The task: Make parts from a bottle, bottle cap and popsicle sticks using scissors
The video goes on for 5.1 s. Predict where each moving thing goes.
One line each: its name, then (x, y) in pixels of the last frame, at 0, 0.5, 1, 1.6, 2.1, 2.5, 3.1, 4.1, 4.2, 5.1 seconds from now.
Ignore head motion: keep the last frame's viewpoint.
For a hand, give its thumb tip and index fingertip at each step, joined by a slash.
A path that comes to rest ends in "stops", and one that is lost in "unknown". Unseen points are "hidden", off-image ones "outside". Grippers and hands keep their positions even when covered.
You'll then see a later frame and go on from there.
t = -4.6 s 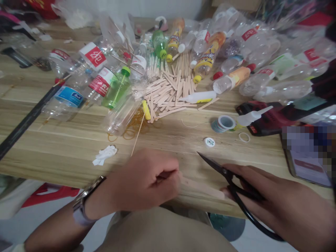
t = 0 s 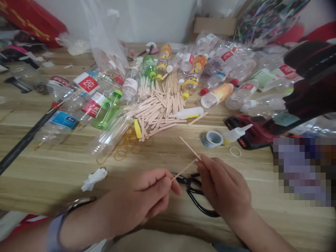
popsicle stick with a hole: (192, 150) (191, 158) (191, 160) (188, 163) (187, 159) (178, 167) (175, 190) (146, 154) stops
long bamboo skewer: (176, 176) (126, 191) (128, 192) (196, 176) (197, 169) hidden hidden (99, 164) (111, 166) (111, 166)
left hand: (173, 177)/(175, 198) (177, 175)/(174, 189) (178, 177)/(177, 193) (189, 175)/(180, 193) (180, 174)/(180, 187) (181, 173)/(174, 192) (175, 190)/(170, 208) (145, 151)/(145, 156) (146, 151)/(145, 157) (159, 127)/(156, 128)
right hand: (199, 164)/(193, 157) (193, 176)/(190, 172) (194, 178)/(191, 173) (192, 183)/(189, 175) (189, 178)/(185, 172) (185, 188)/(173, 183) (183, 191)/(174, 171) (194, 188)/(186, 182) (196, 190)/(186, 182) (205, 193)/(189, 179)

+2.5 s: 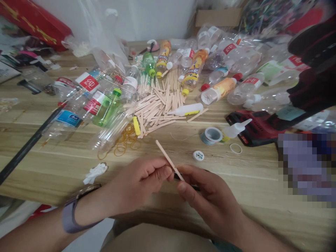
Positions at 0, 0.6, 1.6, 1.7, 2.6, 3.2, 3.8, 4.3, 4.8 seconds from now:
black scissors: (193, 186) (193, 186) (193, 186) (193, 186) (189, 182) (212, 182) (216, 195) (202, 192) (186, 187)
popsicle stick with a hole: (170, 161) (163, 182) (139, 148) stops
long bamboo skewer: hidden hidden (98, 157) (108, 160) stops
wooden popsicle stick: hidden hidden hidden hidden hidden (158, 129) (178, 175) (173, 143) (178, 168)
wooden popsicle stick: hidden hidden hidden hidden hidden (163, 122) (168, 145) stops
left hand: (174, 168)/(167, 185) (166, 183)/(161, 200) (144, 147)/(144, 152) (144, 147)/(144, 153) (158, 124)/(155, 125) (144, 143)/(143, 152) (162, 168)/(159, 178) (167, 147)/(166, 153) (171, 165)/(165, 173)
right hand: (177, 182)/(166, 177) (174, 184)/(168, 165) (189, 183)/(183, 177) (191, 186)/(183, 177) (202, 189)/(187, 175) (208, 188)/(205, 168) (211, 193)/(210, 174) (205, 199)/(193, 177) (188, 177)/(181, 166)

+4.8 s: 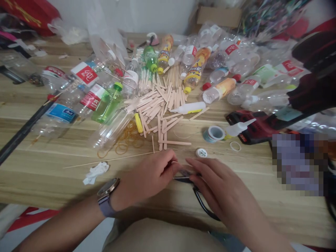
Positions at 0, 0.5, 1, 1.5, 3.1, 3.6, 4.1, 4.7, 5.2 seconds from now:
black scissors: (195, 186) (195, 186) (195, 186) (195, 186) (257, 197) (264, 191) (222, 179) (197, 171) (192, 172)
wooden popsicle stick: (187, 167) (213, 159) (197, 168) (193, 174) (184, 168) (187, 174) (191, 176) (186, 177) (185, 177)
wooden popsicle stick: (176, 143) (176, 143) (182, 127) (184, 118) hidden hidden hidden hidden hidden
left hand: (179, 163)/(173, 171) (162, 139)/(157, 150) (170, 128)/(170, 129) (186, 168)/(181, 174) (169, 176)/(173, 179) (172, 179)/(172, 183) (171, 192)/(174, 190) (174, 198)/(180, 187) (173, 198)/(180, 186)
right hand: (199, 175)/(189, 164) (220, 165)/(220, 174) (210, 173)/(206, 183) (203, 176)/(204, 190) (237, 194)/(227, 166) (244, 185)/(229, 162) unknown

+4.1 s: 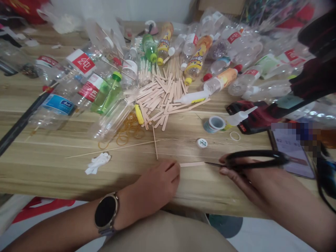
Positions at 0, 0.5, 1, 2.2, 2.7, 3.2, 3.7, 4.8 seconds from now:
black scissors: (224, 163) (200, 158) (195, 159) (192, 154) (191, 153) (189, 154) (188, 178) (193, 164)
wooden popsicle stick: (191, 165) (187, 165) (186, 165) (181, 165) (187, 165) (186, 165) (182, 166) (182, 166)
left hand: (172, 179)/(175, 178) (175, 185)/(180, 175) (174, 185)/(180, 174) (164, 186)/(169, 180) (178, 187)/(181, 178) (179, 187)/(181, 178) (160, 189)/(161, 191) (152, 178)/(155, 180)

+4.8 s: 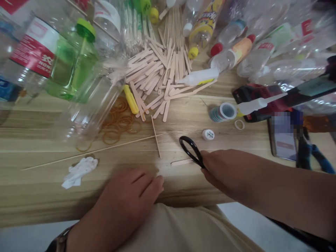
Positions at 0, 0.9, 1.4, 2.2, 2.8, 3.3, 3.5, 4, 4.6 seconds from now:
black scissors: (198, 158) (196, 170) (193, 170) (191, 175) (195, 156) (205, 185) (223, 192) (234, 223) (232, 198)
wooden popsicle stick: (186, 162) (186, 162) (186, 162) (186, 162) (186, 162) (192, 162) (200, 164) (197, 188) (194, 173)
left hand: (159, 186)/(160, 185) (151, 182)/(156, 184) (151, 184)/(155, 186) (146, 185)/(155, 182) (139, 192)/(144, 205) (139, 196)/(146, 200) (152, 188)/(160, 183) (205, 190)/(210, 210) (198, 184)/(190, 208)
right hand: (217, 176)/(208, 173) (216, 164)/(207, 169) (214, 166)/(203, 173) (213, 166)/(202, 172) (207, 166)/(207, 177) (220, 166)/(212, 173) (234, 178)/(226, 183) (252, 216)/(223, 194) (212, 198)/(219, 212)

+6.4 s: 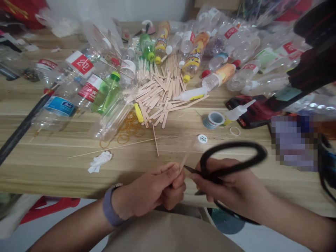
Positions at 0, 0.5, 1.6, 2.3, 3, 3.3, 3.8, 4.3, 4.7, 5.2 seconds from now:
black scissors: (211, 176) (212, 172) (197, 169) (208, 168) (203, 178) (209, 169) (208, 171) (209, 173) (207, 171) (206, 172)
wooden popsicle stick: (183, 163) (184, 162) (185, 161) (182, 157) (184, 160) (183, 157) (181, 159) (183, 161) (179, 161) (178, 161)
left hand: (182, 163)/(174, 186) (183, 162)/(174, 185) (187, 162)/(177, 185) (182, 156)/(174, 178) (186, 161)/(175, 181) (183, 157)/(173, 180) (182, 159)/(173, 182) stops
right hand: (194, 170)/(200, 185) (189, 168)/(197, 184) (198, 170)/(203, 181) (186, 165)/(196, 177) (196, 168)/(198, 177) (184, 166)/(195, 177) (186, 164)/(194, 180) (183, 170)/(191, 178) (186, 169)/(196, 178) (187, 167)/(196, 180)

